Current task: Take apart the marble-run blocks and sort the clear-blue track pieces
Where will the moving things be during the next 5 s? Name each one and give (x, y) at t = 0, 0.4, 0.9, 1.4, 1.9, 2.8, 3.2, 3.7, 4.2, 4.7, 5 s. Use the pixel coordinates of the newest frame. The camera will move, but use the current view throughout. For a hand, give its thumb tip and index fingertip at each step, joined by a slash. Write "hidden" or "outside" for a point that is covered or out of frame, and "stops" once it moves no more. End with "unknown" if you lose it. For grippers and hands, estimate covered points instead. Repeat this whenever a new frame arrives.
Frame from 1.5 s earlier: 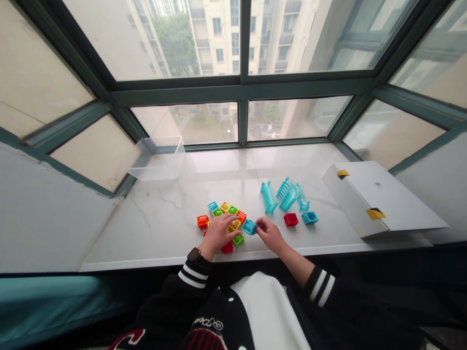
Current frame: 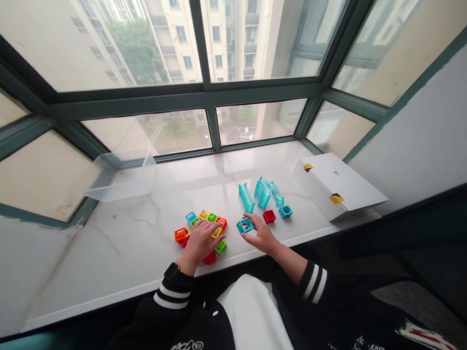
blue cube block: (245, 225) (285, 216) (296, 206) (290, 206) stops
red cube block: (184, 242) (184, 242) (184, 242) (184, 242) (184, 242) (192, 239) (192, 243) (197, 243) (212, 234) (233, 232) (243, 231)
left hand: (223, 235)/(224, 227) (249, 246)/(252, 236) (249, 251)/(252, 240) (248, 252)/(252, 245) (248, 252)/(252, 245) (199, 232)/(198, 224) (195, 248)/(189, 238) (198, 248)/(193, 240) (207, 235)/(209, 230) (229, 238)/(227, 228) (243, 236)/(237, 227)
right hand: (244, 234)/(243, 215) (280, 223)/(284, 208) (291, 213)/(295, 201) (285, 212)/(288, 201) (283, 215)/(287, 203) (294, 218)/(300, 210) (245, 237)/(241, 234) (217, 269)/(205, 254) (222, 245)/(219, 225) (237, 239)/(233, 222) (244, 238)/(240, 223)

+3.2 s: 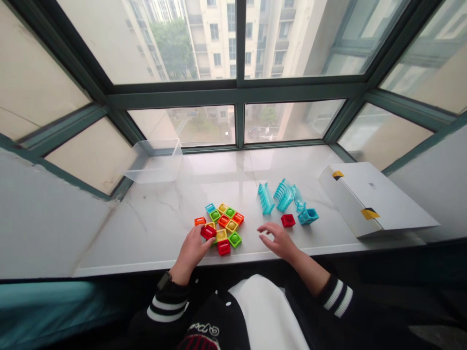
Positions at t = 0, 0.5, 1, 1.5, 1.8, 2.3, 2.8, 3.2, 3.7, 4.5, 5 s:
red cube block: (208, 232) (212, 233) (228, 227) (249, 229) (259, 229) (290, 227) (298, 216) (294, 216) (288, 217) stops
left hand: (212, 237)/(207, 227) (215, 238)/(211, 229) (226, 227)/(227, 223) (248, 234)/(245, 223) (261, 234)/(255, 225) (281, 223)/(280, 222) (285, 229)/(284, 221) (290, 228)/(284, 212) (287, 225)/(284, 216) (288, 224)/(285, 214) (273, 225)/(272, 211)
right hand: (262, 236)/(258, 232) (230, 261)/(221, 244) (239, 239)/(238, 219) (255, 236)/(252, 219) (262, 236)/(259, 221) (292, 233)/(290, 220) (301, 221)/(299, 210) (298, 220)/(293, 211) (293, 221)/(288, 212) stops

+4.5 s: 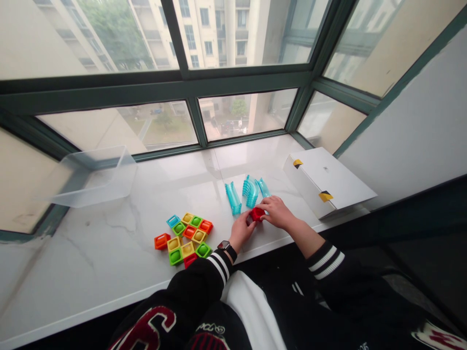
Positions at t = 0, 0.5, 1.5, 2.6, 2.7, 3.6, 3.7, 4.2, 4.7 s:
green cube block: (203, 250) (203, 250) (204, 251) (223, 236) (221, 238) (224, 240) (226, 240) (238, 228) (238, 222)
left hand: (258, 221)/(254, 211) (240, 229)/(237, 214) (200, 266)/(200, 241) (215, 248)/(212, 233) (218, 247)/(215, 232) (224, 250)/(221, 236) (226, 250)/(222, 236) (239, 240)/(232, 225) (242, 237)/(235, 222)
right hand: (261, 216)/(255, 209) (262, 216)/(255, 209) (213, 264)/(204, 257) (228, 243)/(232, 237) (226, 245)/(230, 238) (225, 245)/(225, 232) (227, 244)/(225, 232) (241, 233)/(235, 224) (242, 223)/(240, 221)

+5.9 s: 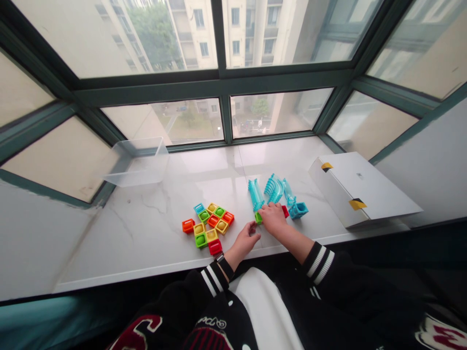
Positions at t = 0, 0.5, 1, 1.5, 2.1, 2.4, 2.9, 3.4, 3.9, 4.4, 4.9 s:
red cube block: (215, 248) (215, 248) (215, 248) (215, 248) (215, 248) (215, 248) (230, 245) (237, 243) (247, 230) (239, 232) (241, 229)
yellow cube block: (221, 227) (221, 227) (221, 227) (221, 227) (221, 227) (221, 227) (227, 228) (230, 228) (233, 230) hidden hidden
cluster of multicolored cube blocks: (209, 225) (209, 225) (209, 225) (209, 225) (209, 225) (210, 225) (214, 226) stops
left hand: (262, 236)/(258, 222) (261, 236)/(257, 223) (260, 237)/(256, 224) (246, 235)/(246, 226) (209, 231)/(207, 219) (210, 232)/(211, 222) (215, 234)/(218, 225) (217, 235)/(221, 226) (221, 233)/(223, 227) (240, 234)/(237, 224) (241, 233)/(236, 223)
right hand: (262, 216)/(263, 217) (263, 218)/(263, 217) (263, 220)/(263, 217) (260, 222)/(258, 212) (234, 252)/(222, 247) (229, 257)/(219, 251) (232, 253)/(231, 239) (242, 250)/(239, 240) (251, 236)/(250, 225) (244, 238)/(242, 228) (247, 236)/(243, 225)

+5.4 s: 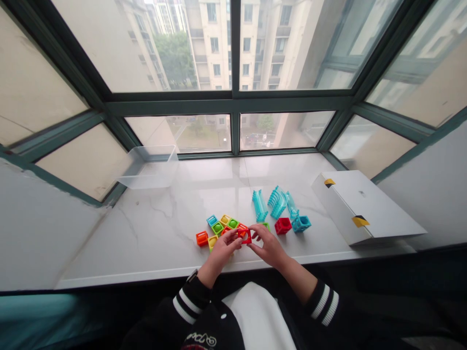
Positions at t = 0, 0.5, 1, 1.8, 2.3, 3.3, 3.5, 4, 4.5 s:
red cube block: (244, 235) (255, 229) (293, 219) (289, 220) stops
left hand: (243, 238)/(241, 230) (255, 229)/(252, 223) (276, 229)/(272, 218) (284, 230)/(281, 221) (281, 229)/(280, 220) (282, 229)/(281, 222) (283, 229)/(282, 220) (230, 216)/(228, 210) (205, 237)/(204, 232)
right hand: (249, 243)/(247, 230) (256, 236)/(252, 220) (297, 224)/(292, 210) (297, 224)/(288, 212) (293, 224)/(282, 214) (292, 225)/(281, 213) (292, 224)/(282, 213) (291, 225)/(283, 212) (272, 231)/(264, 227)

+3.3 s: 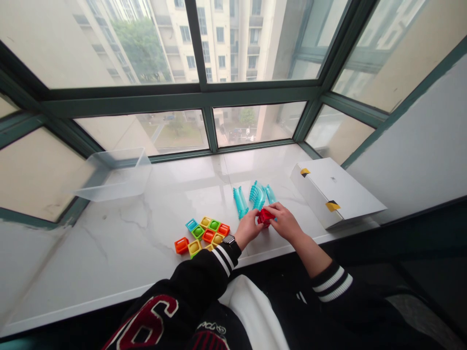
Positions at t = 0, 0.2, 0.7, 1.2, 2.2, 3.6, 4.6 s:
yellow cube block: hidden hidden (217, 241) (217, 241) (220, 242) (227, 244) (227, 238)
left hand: (264, 224)/(263, 217) (265, 224)/(263, 215) (207, 219)/(206, 213) (183, 245)/(183, 240) (214, 242)/(222, 229) (212, 237)/(218, 228) (223, 237)/(226, 235)
right hand: (273, 218)/(262, 209) (273, 218)/(262, 209) (271, 219)/(263, 208) (251, 229)/(243, 226) (227, 258)/(220, 246) (233, 250)/(235, 248) (235, 246)/(232, 229)

